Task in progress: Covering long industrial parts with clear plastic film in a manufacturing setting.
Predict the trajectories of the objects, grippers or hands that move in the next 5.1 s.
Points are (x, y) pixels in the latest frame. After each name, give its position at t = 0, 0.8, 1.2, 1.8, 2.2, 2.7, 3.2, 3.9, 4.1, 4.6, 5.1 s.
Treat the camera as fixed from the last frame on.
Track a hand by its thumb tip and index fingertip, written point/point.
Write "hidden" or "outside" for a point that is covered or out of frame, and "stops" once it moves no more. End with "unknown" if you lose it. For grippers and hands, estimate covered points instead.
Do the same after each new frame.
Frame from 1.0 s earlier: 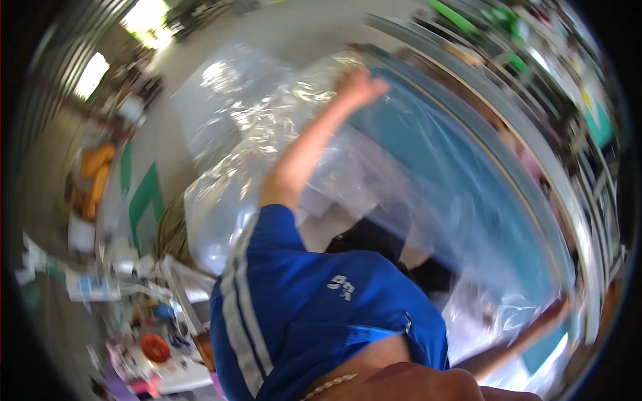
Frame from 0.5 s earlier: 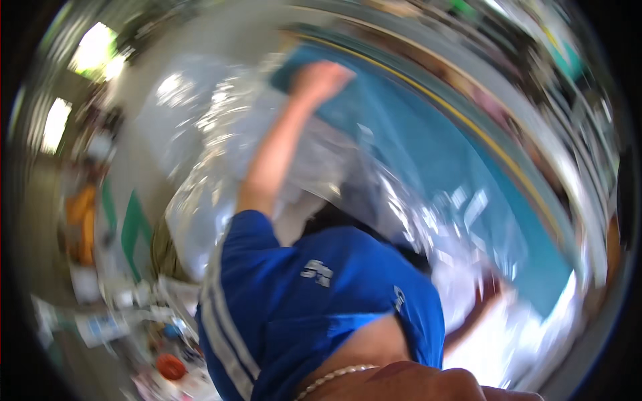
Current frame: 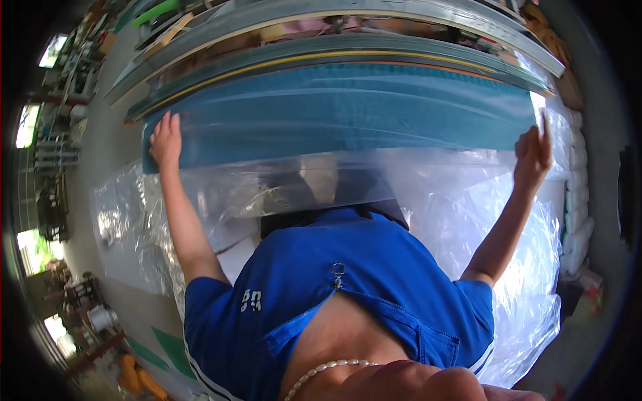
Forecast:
large clear plastic film sheet: (341, 160) (348, 154) (274, 169) (250, 174) (213, 204) (213, 205) (218, 187) (313, 150) (354, 161) (356, 150) (413, 165)
left hand: (175, 119)/(166, 114) (214, 122)/(199, 111) (167, 127)/(155, 124) (147, 121)/(139, 123) (199, 262)/(200, 270) (212, 274)/(212, 272) (196, 300)/(197, 302) (341, 33)/outside (369, 107)/(367, 78) (350, 96)/(353, 79) (347, 116)/(345, 106)
right hand: (532, 132)/(539, 113) (530, 127)/(532, 116) (521, 110)/(528, 101) (517, 104)/(522, 96) (470, 93)/(473, 79) (476, 96)/(481, 86) (486, 93)/(496, 88) (491, 98)/(506, 94) (515, 133)/(515, 124) (371, 168)/(364, 162) (542, 144)/(544, 132)

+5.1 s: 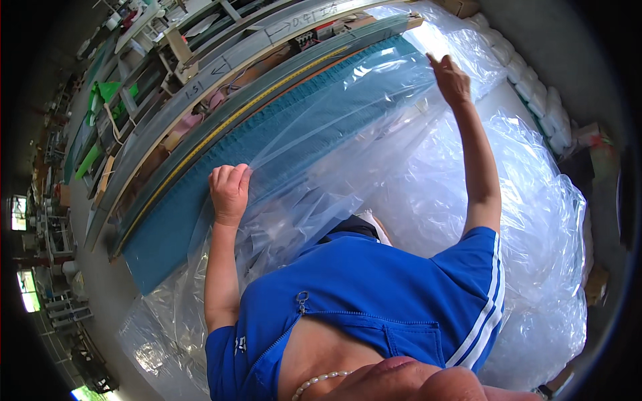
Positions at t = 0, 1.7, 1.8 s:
large clear plastic film sheet: (326, 175) (326, 159) (326, 159)
left hand: (251, 173)/(244, 167) (227, 192)/(228, 186) (227, 191)/(228, 186)
right hand: (437, 68)/(430, 57) (420, 59)/(425, 59) (421, 58)/(426, 59)

